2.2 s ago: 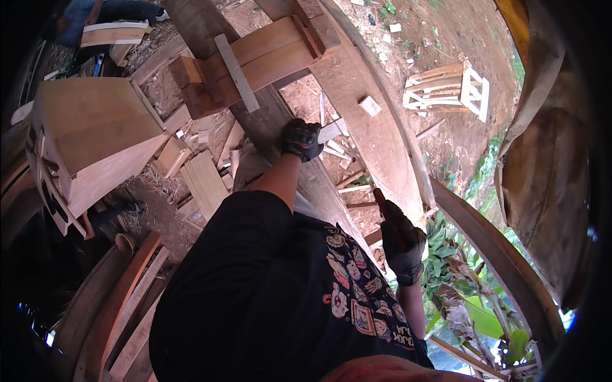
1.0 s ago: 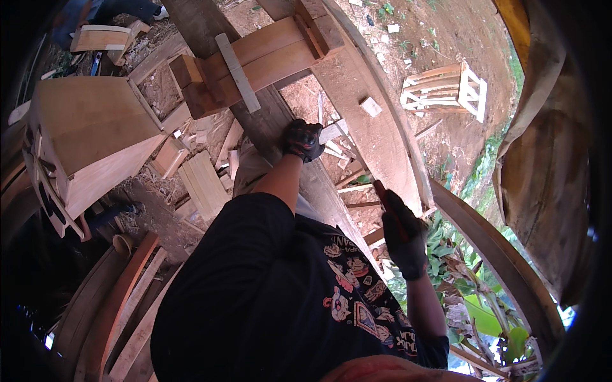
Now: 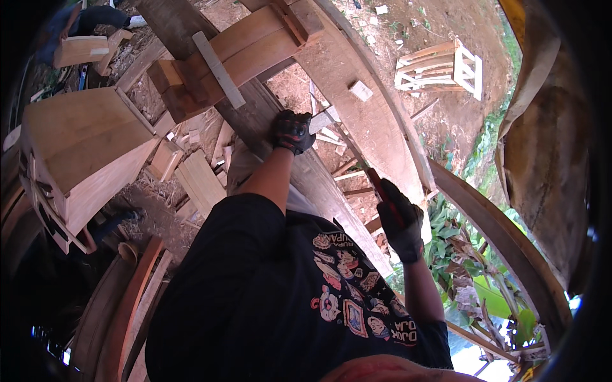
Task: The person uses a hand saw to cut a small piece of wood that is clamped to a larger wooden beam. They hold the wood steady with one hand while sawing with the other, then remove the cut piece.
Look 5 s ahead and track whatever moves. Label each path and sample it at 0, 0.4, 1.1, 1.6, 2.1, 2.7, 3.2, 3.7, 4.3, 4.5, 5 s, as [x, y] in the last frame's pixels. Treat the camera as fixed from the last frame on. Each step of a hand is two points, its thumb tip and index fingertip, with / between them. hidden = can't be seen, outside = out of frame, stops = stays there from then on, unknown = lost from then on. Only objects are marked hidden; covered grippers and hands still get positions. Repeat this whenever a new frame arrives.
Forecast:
red-handled hand saw: [367, 168] [313, 91] [357, 162] [336, 133] [357, 152] [353, 165] [331, 114] [357, 149] [323, 105] [345, 131] [354, 146]
small pale wood strip: [321, 119] [312, 128] [320, 120] [319, 120] [315, 121] [316, 120] [313, 124] [318, 122] [315, 123] [321, 120] [320, 122]
right hand: [383, 202]/[383, 181] [314, 110]/[313, 94] [362, 198]/[369, 173] [340, 165]/[343, 140] [363, 181]/[365, 154] [357, 204]/[359, 171] [335, 141]/[335, 115] [365, 183]/[365, 152] [328, 133]/[328, 110] [353, 161]/[355, 136] [361, 181]/[364, 149]

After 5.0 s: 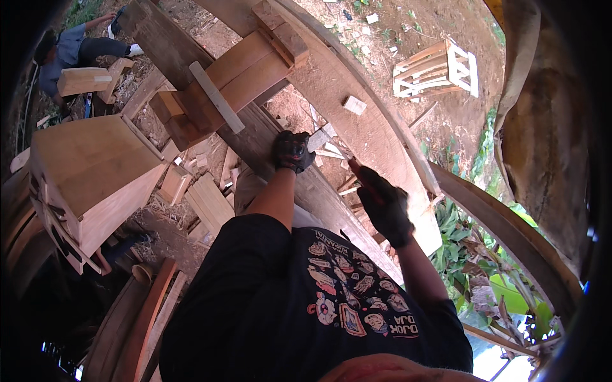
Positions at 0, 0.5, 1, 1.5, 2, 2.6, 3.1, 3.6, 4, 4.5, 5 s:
red-handled hand saw: [350, 160] [345, 154] [338, 146] [336, 143] [357, 167] [328, 130] [377, 209] [318, 118] [318, 118] hidden hidden
left hand: [313, 153]/[306, 143] [313, 152]/[306, 141] [314, 153]/[307, 142] [313, 155]/[306, 145] [313, 156]/[306, 147] [313, 153]/[307, 144] [313, 154]/[306, 145] [315, 157]/[307, 147] [307, 152]/[301, 142] [302, 138]/[299, 128] [304, 131]/[301, 121]
right hand: [359, 194]/[359, 162] [357, 184]/[352, 158] [350, 173]/[348, 150] [343, 171]/[343, 146] [368, 196]/[370, 175] [335, 157]/[336, 133] [389, 244]/[392, 222] [322, 129]/[320, 117] [317, 131]/[318, 119] [311, 122]/[310, 117] [312, 117]/[312, 111]

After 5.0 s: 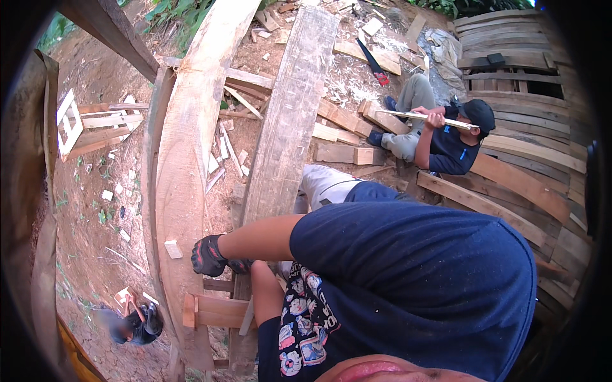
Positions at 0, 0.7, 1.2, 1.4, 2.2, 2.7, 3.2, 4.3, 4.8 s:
red-handled hand saw: hidden hidden hidden hidden [208, 265] [206, 268] [205, 287] [208, 264] [205, 265]
small pale wood strip: hidden hidden hidden hidden [234, 231] [225, 231] [221, 227] [228, 228] [226, 228]
left hand: [224, 238]/[219, 243] [223, 241]/[219, 246] [225, 241]/[220, 246] [226, 241]/[221, 245] [236, 227]/[229, 236] stops
right hand: [210, 269]/[207, 267] [210, 268]/[207, 265] [210, 268]/[207, 266] [212, 267]/[210, 264] [219, 260]/[206, 260] [219, 259]/[202, 263] [214, 279]/[198, 280] [217, 257]/[203, 260] [215, 251]/[202, 261]

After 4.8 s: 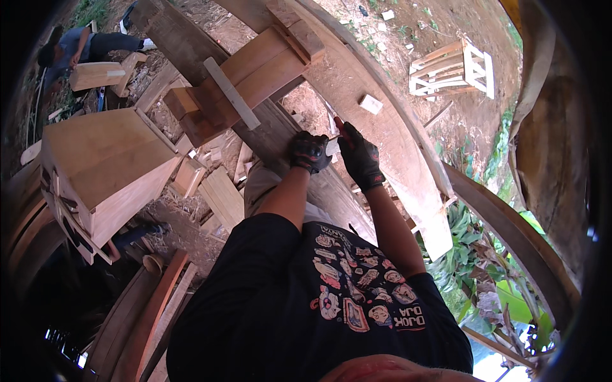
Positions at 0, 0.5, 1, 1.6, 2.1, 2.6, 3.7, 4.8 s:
red-handled hand saw: [337, 119] [325, 109] [361, 156] [380, 200] [378, 190] [339, 124] [378, 227] [394, 233]
small pale wood strip: [332, 146] [330, 148] [337, 143] [336, 137] [334, 135] [330, 138] [329, 124] [332, 123]
left hand: [328, 153]/[321, 144] [327, 156]/[321, 145] [330, 155]/[323, 145] [329, 150]/[319, 140] [329, 151]/[319, 142] [328, 149]/[318, 139] [338, 141]/[323, 122] [337, 144]/[314, 126]
right hand: [343, 145]/[342, 121] [327, 112]/[331, 111] [372, 178]/[375, 163] [393, 235]/[396, 217] [393, 222]/[393, 199] [347, 137]/[342, 123] [377, 246]/[381, 236] [392, 268]/[405, 247]

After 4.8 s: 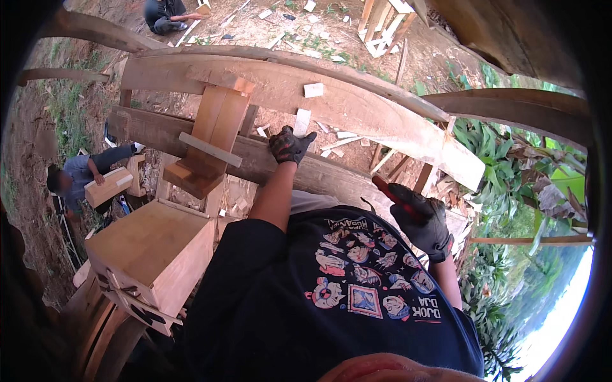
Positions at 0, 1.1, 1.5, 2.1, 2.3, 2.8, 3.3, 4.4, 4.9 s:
red-handled hand saw: [374, 179] [348, 162] [343, 158] [308, 148] [290, 140] [342, 161] [279, 133] [301, 130] [301, 136]
small pale wood strip: [301, 124] [307, 131] [308, 129] [312, 129] [311, 128] [310, 129] [316, 124] [314, 129] [312, 130]
left hand: [314, 138]/[290, 135] [303, 148]/[296, 143] [304, 146]/[297, 145] stops
right hand: [395, 212]/[389, 185] [375, 188]/[357, 159] [368, 184]/[351, 157] [329, 166]/[313, 148] [309, 155]/[295, 139] [370, 182]/[353, 158] [292, 146]/[280, 134] [322, 137]/[318, 127] [317, 151]/[313, 138]

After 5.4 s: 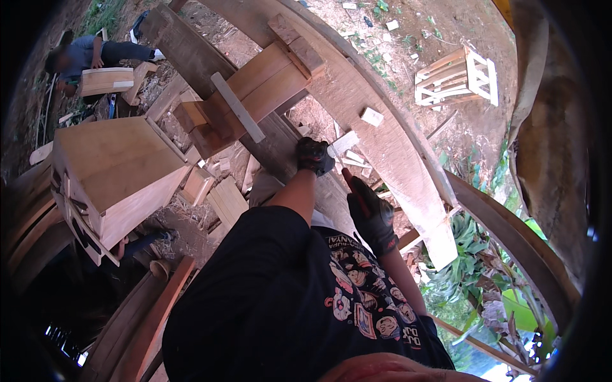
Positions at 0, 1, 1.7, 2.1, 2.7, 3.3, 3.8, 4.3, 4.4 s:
red-handled hand saw: [344, 171] [330, 150] [337, 155] [339, 156] [325, 134] [362, 194] [361, 189] stops
right hand: [353, 200]/[351, 176] [339, 177]/[335, 152] [346, 180]/[343, 158] [351, 182]/[349, 161] [333, 156]/[329, 136] [375, 221]/[369, 203] [378, 216]/[376, 199] [377, 210]/[378, 194] [374, 217]/[376, 198]

